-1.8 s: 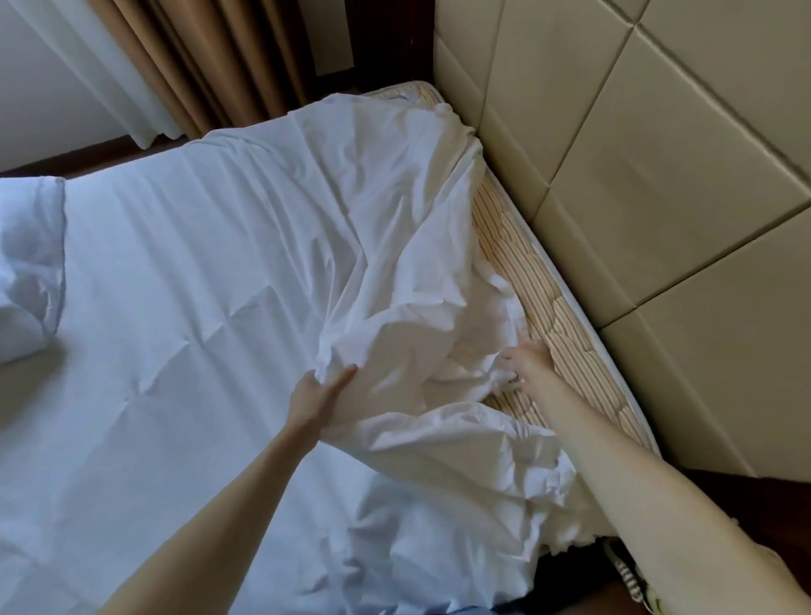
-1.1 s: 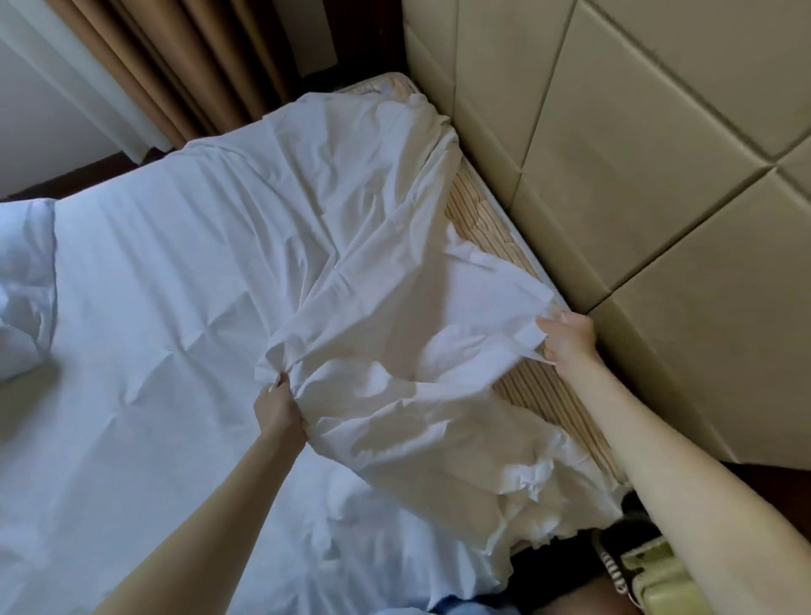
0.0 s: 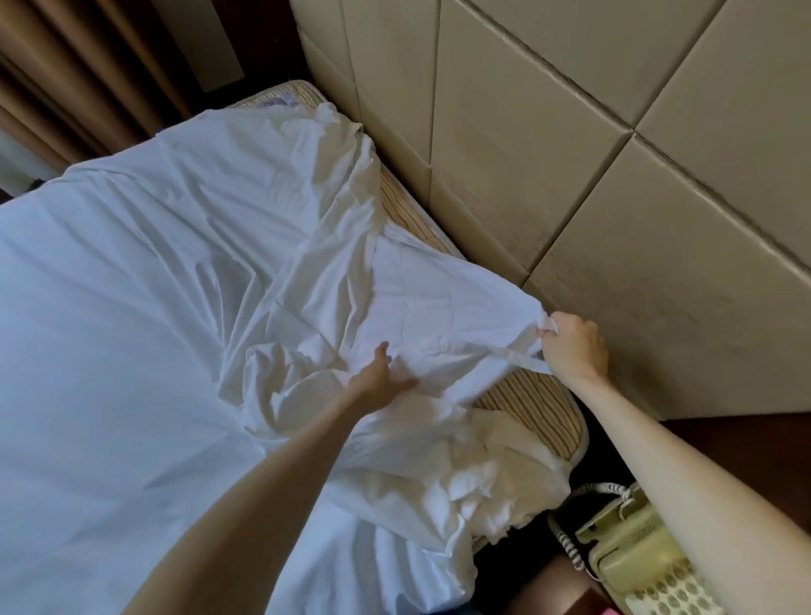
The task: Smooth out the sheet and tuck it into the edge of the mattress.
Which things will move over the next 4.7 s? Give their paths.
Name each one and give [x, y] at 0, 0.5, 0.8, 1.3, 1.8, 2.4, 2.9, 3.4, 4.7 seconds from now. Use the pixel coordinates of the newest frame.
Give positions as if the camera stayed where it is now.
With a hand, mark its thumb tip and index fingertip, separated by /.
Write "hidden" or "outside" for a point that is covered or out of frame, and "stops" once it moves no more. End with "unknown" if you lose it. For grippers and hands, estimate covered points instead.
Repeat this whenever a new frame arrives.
white bed sheet: [203, 355] [264, 330] [316, 328] [309, 334] [261, 335] [280, 347] [254, 360] [227, 373] [176, 496]
white quilted mattress pad: [437, 304] [456, 336] [455, 349] [456, 349] [450, 340] [460, 356] [454, 363] [448, 371] [462, 416]
left hand: [417, 379]/[387, 347] [513, 433]/[504, 447] [545, 439]/[527, 463] [495, 457]/[486, 440] [344, 342]/[346, 340] [452, 525]/[489, 477] unknown
right hand: [553, 324]/[555, 344] [568, 354]/[577, 371] [550, 422]/[570, 423] [525, 395]/[531, 402] [536, 403]/[551, 408] [542, 452]/[557, 429] unknown

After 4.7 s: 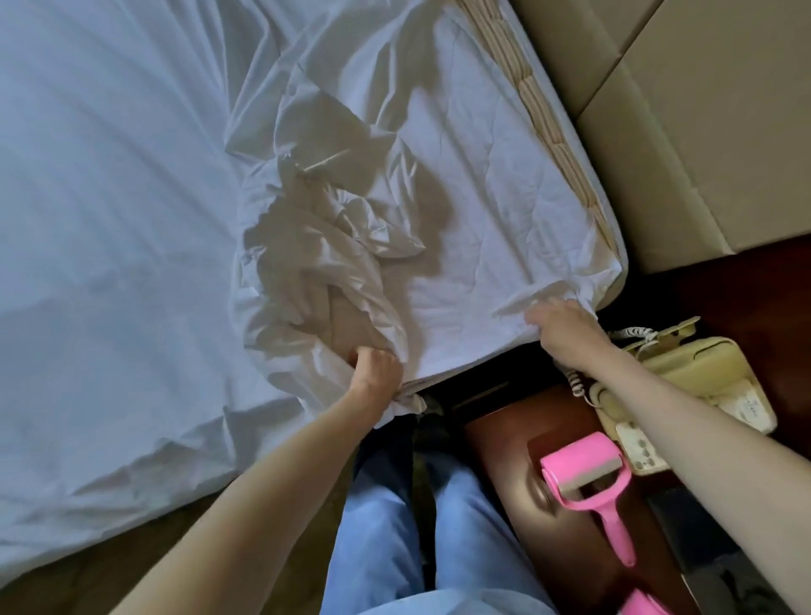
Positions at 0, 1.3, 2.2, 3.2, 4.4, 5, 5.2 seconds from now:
white bed sheet: [177, 241] [179, 270] [179, 270] [179, 270] [292, 126] [340, 149] [355, 152]
white quilted mattress pad: [494, 222] [492, 234] [494, 218] [508, 62] stops
left hand: [385, 372]/[377, 370] [340, 402]/[336, 404] [474, 256]/[480, 258] [450, 153]/[443, 135] [480, 185]/[486, 183] [464, 239]/[472, 233] [478, 249]/[486, 246]
right hand: [555, 328]/[538, 331] [504, 358]/[505, 355] [578, 287]/[588, 293] [581, 222]/[570, 217] [642, 190]/[667, 140] [620, 286]/[653, 258] [580, 304]/[641, 304]

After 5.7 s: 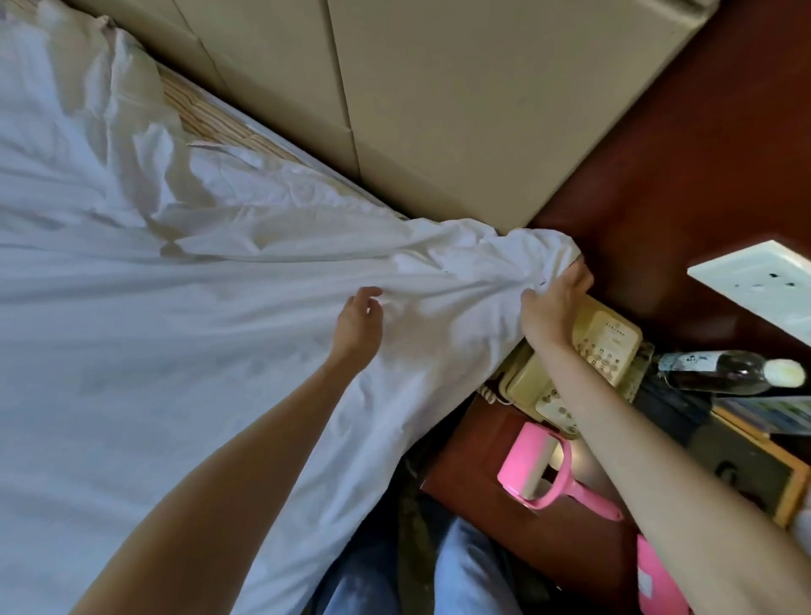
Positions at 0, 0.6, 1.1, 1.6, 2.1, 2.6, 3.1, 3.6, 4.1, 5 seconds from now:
white bed sheet: [215, 317] [211, 304] [200, 296] [222, 326] [208, 312] [208, 274] [180, 286] [203, 264] [176, 249] [163, 225]
white quilted mattress pad: [260, 181] [260, 181] [260, 181] [260, 181] [260, 181] [260, 181] [260, 181] [216, 141] [221, 138] hidden
left hand: [371, 302]/[381, 293] [377, 301]/[385, 291] [321, 244]/[327, 233] [276, 213]/[267, 199] [248, 239]/[237, 243] [258, 124]/[257, 126] [207, 182]/[213, 130] [191, 130]/[193, 115] [241, 125]/[244, 108] outside
right hand: [534, 296]/[574, 259] [481, 270]/[486, 284] [456, 288]/[474, 267] [378, 222]/[392, 228] [386, 234]/[385, 235] [390, 197]/[397, 206] [338, 209]/[372, 221] [350, 217]/[365, 233] [313, 203]/[333, 192] [350, 148]/[353, 156]

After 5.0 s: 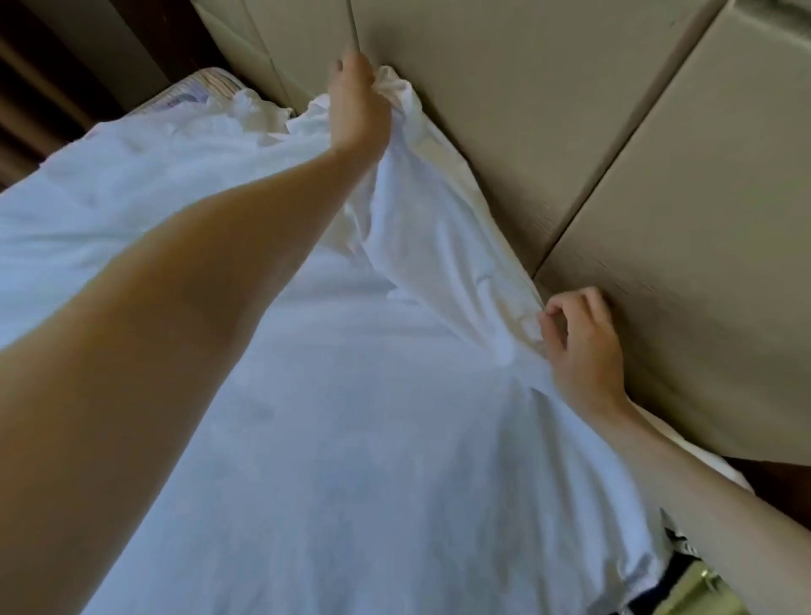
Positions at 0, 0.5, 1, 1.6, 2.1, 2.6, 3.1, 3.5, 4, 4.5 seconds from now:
white bed sheet: [317, 368] [321, 365] [362, 365] [303, 302] [326, 310] [354, 326] [367, 382] [347, 442] [297, 501] [192, 559]
left hand: [360, 109]/[373, 88] [352, 110]/[358, 99] [426, 296]/[432, 266] [443, 248]/[424, 235] [473, 288]/[473, 287] [470, 297]/[471, 291] [505, 390]/[506, 358] [466, 478]/[487, 468] [440, 565]/[459, 548] outside
right hand: [546, 311]/[549, 322] [498, 343]/[520, 305] [503, 316]/[502, 323] [520, 369]/[535, 349] [535, 355]/[535, 353] [588, 379]/[587, 402] [641, 440]/[648, 458] [657, 518]/[648, 510] [646, 543]/[634, 531] [603, 558]/[591, 534]

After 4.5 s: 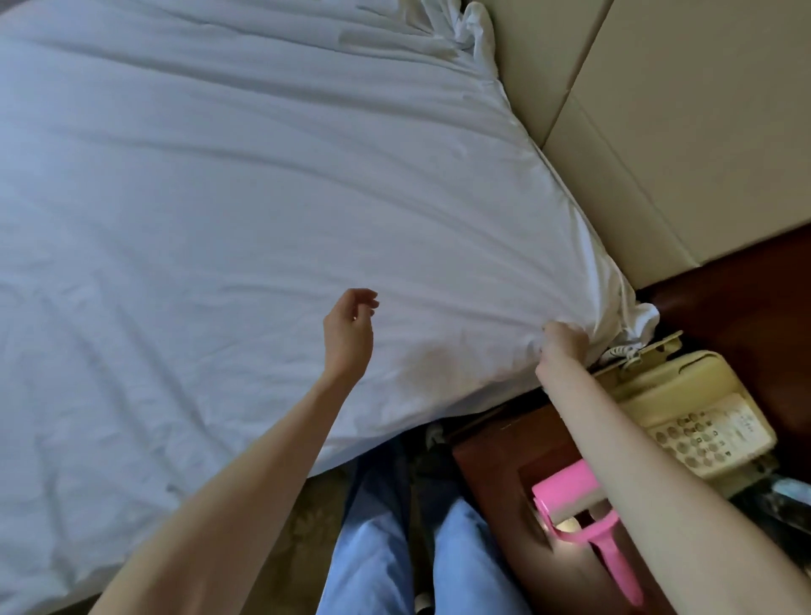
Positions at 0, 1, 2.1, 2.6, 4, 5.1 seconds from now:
white bed sheet: [253, 228] [110, 354] [148, 226] [148, 226] [198, 4] outside
left hand: [357, 310]/[376, 297] [172, 521]/[177, 489] [159, 295]/[178, 293] [234, 103]/[244, 101] [278, 2]/outside outside
right hand: [547, 331]/[544, 323] [317, 454]/[296, 431] [277, 236]/[273, 240] [334, 76]/[328, 73] outside outside

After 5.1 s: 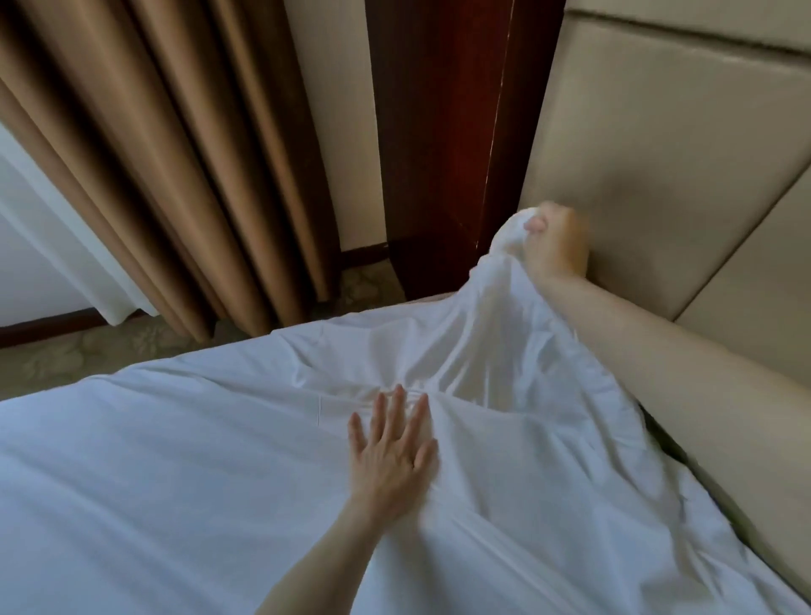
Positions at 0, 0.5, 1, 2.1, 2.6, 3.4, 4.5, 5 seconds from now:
white bed sheet: [329, 469] [348, 462] [442, 434] [403, 482] [401, 458] [415, 448] [446, 468] [447, 486]
left hand: [428, 438]/[420, 389] [444, 430]/[442, 391] [438, 377]/[434, 336] [428, 378]/[432, 341] [382, 348]/[380, 348] [414, 340]/[414, 317] [421, 358]/[417, 331] [424, 359]/[418, 334]
right hand: [550, 236]/[539, 243] [478, 327]/[517, 283] [543, 146]/[538, 146] [478, 372]/[499, 351] [517, 330]/[526, 338] [548, 334]/[540, 319] [545, 392]/[565, 385] [562, 403]/[571, 411]

